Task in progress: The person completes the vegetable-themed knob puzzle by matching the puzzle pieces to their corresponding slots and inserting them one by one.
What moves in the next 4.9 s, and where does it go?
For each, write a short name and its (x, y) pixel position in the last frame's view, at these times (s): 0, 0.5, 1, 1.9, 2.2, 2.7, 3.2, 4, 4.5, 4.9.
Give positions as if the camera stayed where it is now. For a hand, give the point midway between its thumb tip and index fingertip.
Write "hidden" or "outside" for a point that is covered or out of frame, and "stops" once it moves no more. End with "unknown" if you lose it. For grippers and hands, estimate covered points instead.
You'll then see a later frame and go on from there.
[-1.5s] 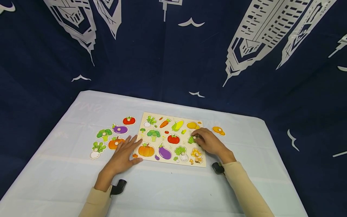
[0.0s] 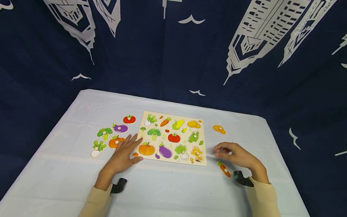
orange carrot puzzle piece: (224, 169) (224, 169) (225, 170) (225, 170) (225, 168) (221, 159) (213, 153) (203, 139) (196, 129) (193, 127)
right hand: (219, 154) (228, 170) (229, 172) (227, 173) (227, 171) (224, 161) (216, 153) (207, 137) (200, 128) (196, 126)

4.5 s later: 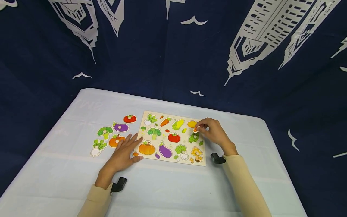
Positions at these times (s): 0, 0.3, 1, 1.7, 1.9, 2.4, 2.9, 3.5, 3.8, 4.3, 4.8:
orange carrot puzzle piece: (197, 129) (193, 127) (182, 123) (173, 121) (171, 121) (165, 121) stops
right hand: (200, 129) (197, 126) (185, 122) (176, 120) (174, 119) (169, 120) (166, 121) (166, 121) (167, 118) (180, 115) (194, 120)

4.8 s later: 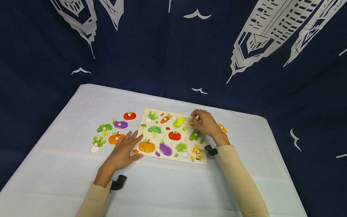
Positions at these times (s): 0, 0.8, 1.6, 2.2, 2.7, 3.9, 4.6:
yellow-brown potato puzzle piece: (222, 128) (222, 128) (222, 128) (219, 127) (219, 128) (215, 126) (212, 124)
right hand: (195, 118) (208, 125) (220, 127) (224, 127) (224, 128) (221, 126) (218, 124)

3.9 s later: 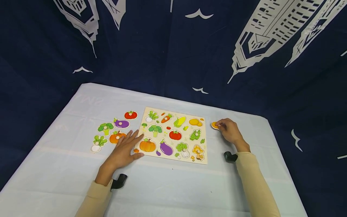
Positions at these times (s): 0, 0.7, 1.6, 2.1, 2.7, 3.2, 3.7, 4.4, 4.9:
yellow-brown potato puzzle piece: (216, 126) (213, 124) (202, 123) (197, 122) stops
right hand: (222, 126) (218, 124) (207, 122) (202, 123) (199, 122) (198, 123) (198, 123) (198, 121) (208, 120)

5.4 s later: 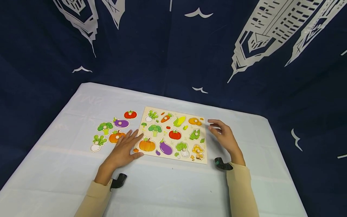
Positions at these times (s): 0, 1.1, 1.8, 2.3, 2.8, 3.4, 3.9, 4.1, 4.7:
right hand: (212, 124) (209, 139) (208, 143) unknown

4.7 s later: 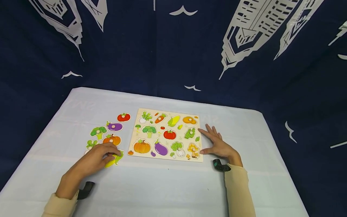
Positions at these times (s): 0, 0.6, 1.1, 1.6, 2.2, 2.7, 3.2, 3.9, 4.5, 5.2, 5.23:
yellow corn puzzle piece: (113, 159) (113, 159) (114, 159) (115, 157) (121, 151) (131, 145) (139, 138) (148, 128) (159, 123) (166, 121) (167, 122)
left hand: (122, 158) (120, 160) (119, 160) (120, 158) (127, 150) (133, 146) (141, 138) (153, 129) (164, 124) (171, 123) (171, 123)

